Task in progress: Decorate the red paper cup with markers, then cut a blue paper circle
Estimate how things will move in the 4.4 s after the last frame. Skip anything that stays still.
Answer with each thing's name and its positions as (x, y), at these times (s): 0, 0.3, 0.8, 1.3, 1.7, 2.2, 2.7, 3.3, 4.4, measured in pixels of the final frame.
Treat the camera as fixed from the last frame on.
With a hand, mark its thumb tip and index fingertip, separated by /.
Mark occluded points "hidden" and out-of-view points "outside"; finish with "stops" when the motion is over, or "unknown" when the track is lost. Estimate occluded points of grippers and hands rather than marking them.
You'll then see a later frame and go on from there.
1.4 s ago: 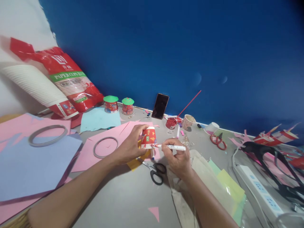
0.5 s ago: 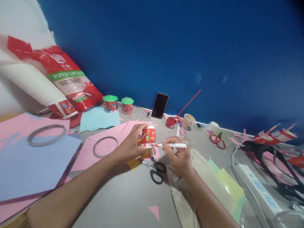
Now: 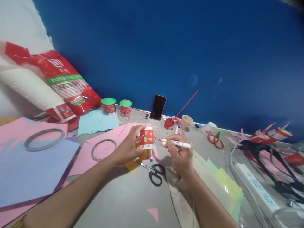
red paper cup: (147, 138) (144, 134) (138, 130) (138, 130) (138, 128) (140, 129) (142, 130) (143, 132) (145, 135)
white marker with red tip: (173, 142) (171, 140) (167, 135) (167, 136) (166, 136) (166, 136) (170, 132) (169, 140) (165, 145)
left hand: (145, 149)/(148, 128) (143, 144)/(142, 123) (139, 137)/(139, 121) (143, 136)/(137, 119) (142, 135)/(135, 118) (139, 138)/(136, 119) (137, 141)/(138, 121) (137, 144)/(142, 122) (139, 146)/(145, 124)
right hand: (168, 140)/(166, 143) (166, 140)/(164, 138) (162, 140)/(162, 131) (164, 139)/(162, 130) (162, 141)/(161, 131) (164, 139)/(162, 133) (169, 134)/(168, 133) (168, 138)/(166, 139) (164, 144)/(162, 147)

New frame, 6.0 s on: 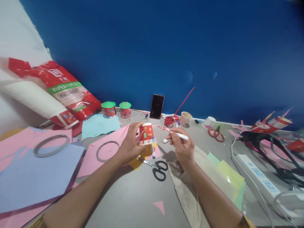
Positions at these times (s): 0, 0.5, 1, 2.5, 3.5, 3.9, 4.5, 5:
red paper cup: (146, 134) (149, 136) (154, 134) (148, 133) (147, 135) (148, 136) stops
white marker with red tip: (173, 132) (162, 138) (172, 132) (172, 136) (170, 142) (169, 143) (170, 142) (176, 138)
left hand: (143, 144)/(145, 124) (151, 144)/(147, 126) (155, 147)/(148, 125) (149, 144)/(143, 122) (144, 146)/(147, 124) stops
right hand: (173, 133)/(169, 131) (158, 143)/(155, 142) (166, 135)/(168, 133) (168, 137)/(167, 134) (170, 139)/(166, 145) (169, 140)/(166, 145) (171, 139)/(168, 144) (175, 135)/(174, 140)

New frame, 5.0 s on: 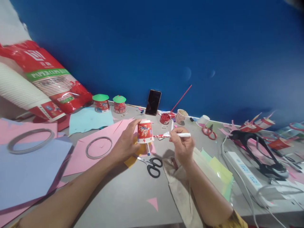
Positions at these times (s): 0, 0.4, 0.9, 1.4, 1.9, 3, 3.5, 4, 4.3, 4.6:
left hand: (138, 142)/(143, 120) (137, 143)/(143, 121) (142, 142)/(143, 121) (141, 142)/(143, 120) (145, 141)/(138, 120) (143, 144)/(142, 121) (145, 143)/(142, 122) (145, 144)/(142, 123) (146, 145)/(142, 123) (148, 141)/(140, 121)
right hand: (172, 132)/(170, 137) (169, 134)/(169, 140) (167, 135)/(167, 141) (170, 133)/(170, 139) (176, 131)/(174, 138) (170, 136)/(169, 142) (169, 137)/(168, 143) (170, 135)/(170, 143) (173, 132)/(170, 136) (163, 134)/(165, 129)

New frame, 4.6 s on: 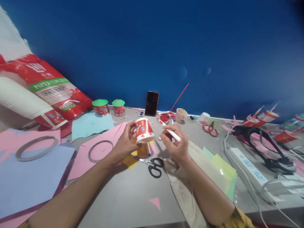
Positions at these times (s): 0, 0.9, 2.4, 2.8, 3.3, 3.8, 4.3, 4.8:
red paper cup: (144, 130) (147, 136) (142, 131) (144, 132) stops
white marker with red tip: (170, 132) (160, 136) (176, 130) (175, 135) stops
left hand: (147, 142)/(139, 123) (149, 147)/(145, 126) (144, 141)/(139, 121) (144, 144)/(142, 123) stops
right hand: (161, 134)/(163, 129) (157, 140)/(152, 140) (176, 125)/(176, 132) (171, 131)/(171, 136) (169, 132)/(169, 136) stops

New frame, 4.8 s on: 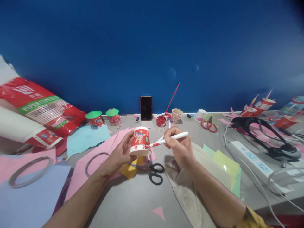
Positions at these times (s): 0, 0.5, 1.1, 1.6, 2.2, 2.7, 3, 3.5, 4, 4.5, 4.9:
red paper cup: (140, 141) (141, 142) (141, 142) (133, 139) (130, 140) (132, 142) (132, 143) (131, 142) (132, 141) (132, 135) (132, 136)
white marker with red tip: (168, 140) (168, 139) (168, 140) (171, 134) (165, 141) (163, 143) (163, 143) (165, 142) (165, 139) (169, 129) (162, 135)
left hand: (141, 155)/(139, 130) (142, 156)/(140, 131) (142, 156)/(140, 131) (134, 154)/(136, 131) (125, 155)/(138, 143) (126, 158)/(139, 142) (128, 158)/(140, 141) (127, 158)/(141, 142) (129, 158)/(139, 141) (136, 143)/(125, 130) (138, 147)/(127, 130)
right hand: (163, 137)/(165, 141) (165, 136)/(166, 141) (164, 137)/(166, 141) (171, 128)/(175, 137) (161, 140)/(160, 142) (158, 143)/(158, 144) (157, 143)/(159, 145) (161, 141)/(161, 143) (165, 134)/(165, 141) (166, 124)/(171, 129) (159, 130)/(162, 135)

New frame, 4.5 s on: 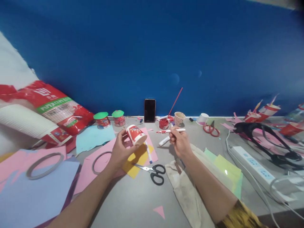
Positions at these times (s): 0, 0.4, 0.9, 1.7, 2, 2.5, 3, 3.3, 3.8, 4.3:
red paper cup: (136, 136) (136, 137) (139, 136) (128, 133) (138, 139) (146, 144) (146, 149) (145, 146) (144, 150) (142, 155)
white marker with red tip: (171, 131) (164, 137) (166, 137) (172, 131) (174, 130) (163, 136) (159, 140) (162, 137) (161, 139) (168, 147)
left hand: (139, 144)/(129, 130) (141, 147)/(131, 131) (139, 147)/(133, 130) (123, 141)/(132, 135) (139, 151)/(139, 133) (150, 162)/(146, 133) (148, 162)/(147, 137) (142, 162)/(144, 134) (146, 161)/(143, 135) (143, 166)/(144, 141)
right hand: (168, 126)/(173, 131) (162, 132)/(165, 137) (166, 132)/(167, 136) (172, 127)/(172, 131) (170, 127)/(167, 126) (148, 162)/(154, 130) (147, 167)/(148, 135) (148, 165)/(153, 132) (147, 163)/(150, 132) (161, 145)/(159, 148)

